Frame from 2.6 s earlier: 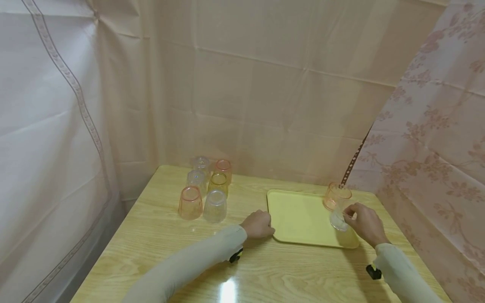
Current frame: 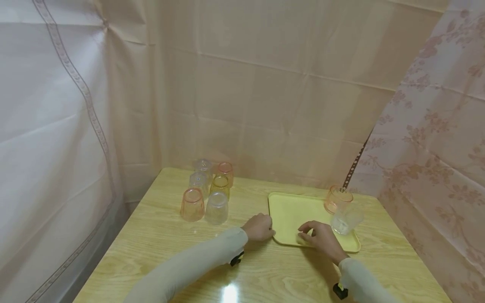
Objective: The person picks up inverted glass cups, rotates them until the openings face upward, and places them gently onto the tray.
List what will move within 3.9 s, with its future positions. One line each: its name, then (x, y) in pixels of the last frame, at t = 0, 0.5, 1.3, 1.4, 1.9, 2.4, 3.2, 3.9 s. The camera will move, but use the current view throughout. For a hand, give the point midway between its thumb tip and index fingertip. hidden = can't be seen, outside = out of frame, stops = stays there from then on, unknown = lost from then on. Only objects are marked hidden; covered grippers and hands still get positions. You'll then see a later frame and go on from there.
left hand: (270, 233) (270, 233) (270, 233) (270, 233) (261, 219) (251, 209) (228, 206) (225, 203)
right hand: (299, 233) (288, 239) (279, 242) stops

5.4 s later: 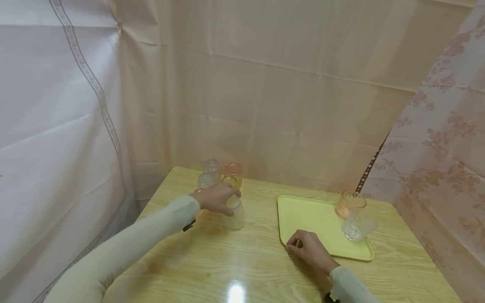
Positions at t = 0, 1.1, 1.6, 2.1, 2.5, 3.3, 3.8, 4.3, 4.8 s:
clear glass cup: (233, 213) (240, 211) (244, 213) (252, 213) (262, 214) (269, 217) (274, 218) (281, 217) (289, 216)
left hand: (238, 205) (245, 204) (248, 204) (253, 207) (261, 210) (264, 213) (267, 215) (265, 223) (268, 235)
right hand: (287, 246) (287, 247) (287, 247) (287, 247) (287, 247) (285, 227) (290, 222) (294, 221) (301, 218)

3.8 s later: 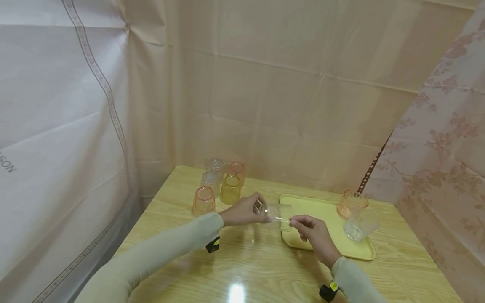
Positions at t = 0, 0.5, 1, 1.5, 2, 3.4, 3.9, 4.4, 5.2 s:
clear glass cup: (276, 215) (283, 214) (290, 212) (295, 212) (299, 211) (321, 218) (332, 224) (337, 231) (344, 236)
left hand: (269, 213) (267, 221) (270, 233) (275, 239) (278, 241) (280, 236) stops
right hand: (291, 220) (296, 219) (303, 217) (307, 216) (311, 215) (332, 222) (344, 227) (347, 231) (350, 239)

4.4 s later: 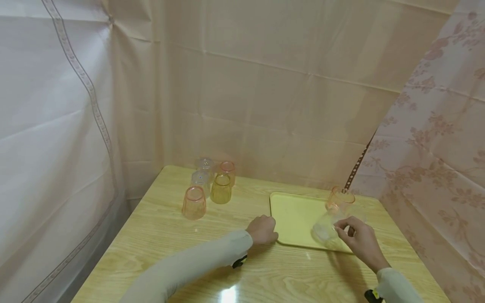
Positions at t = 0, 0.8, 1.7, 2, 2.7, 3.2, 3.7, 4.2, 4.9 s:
clear glass cup: (327, 227) (333, 231) stops
left hand: (272, 234) (271, 234) (272, 234) (272, 234) (271, 234) (269, 233) (270, 233) (269, 232) (262, 216)
right hand: (336, 227) (338, 234) (336, 235) (335, 229) (318, 228) (299, 236) (289, 242) (285, 244) (284, 243)

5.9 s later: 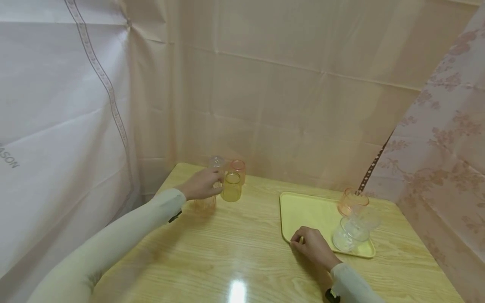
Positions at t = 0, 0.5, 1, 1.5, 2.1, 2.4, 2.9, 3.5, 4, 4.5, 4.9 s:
orange-pink glass cup: (205, 205) (205, 205) (206, 201) (206, 201) (205, 202) (207, 202) (215, 206) (223, 209) (238, 211) (250, 213) (258, 217)
left hand: (224, 185) (213, 190) (213, 193) (213, 193) (211, 193) (211, 191) (215, 194) (224, 201) (236, 201) (249, 202) (256, 205)

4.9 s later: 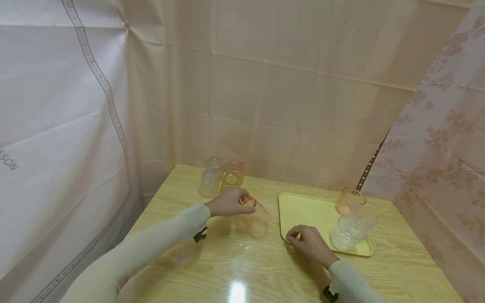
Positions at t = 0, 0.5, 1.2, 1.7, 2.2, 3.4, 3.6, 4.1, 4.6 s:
orange-pink glass cup: (256, 215) (265, 217) (273, 215) (278, 213) (286, 210) (305, 207) (307, 207) (314, 207) (321, 209)
left hand: (254, 205) (261, 208) (264, 208) (265, 211) (263, 221) (279, 236) (282, 237) (283, 237) (279, 232)
right hand: (287, 238) (281, 230) (286, 221) (290, 218) (296, 214) (316, 211) (318, 211) (324, 211) (330, 213)

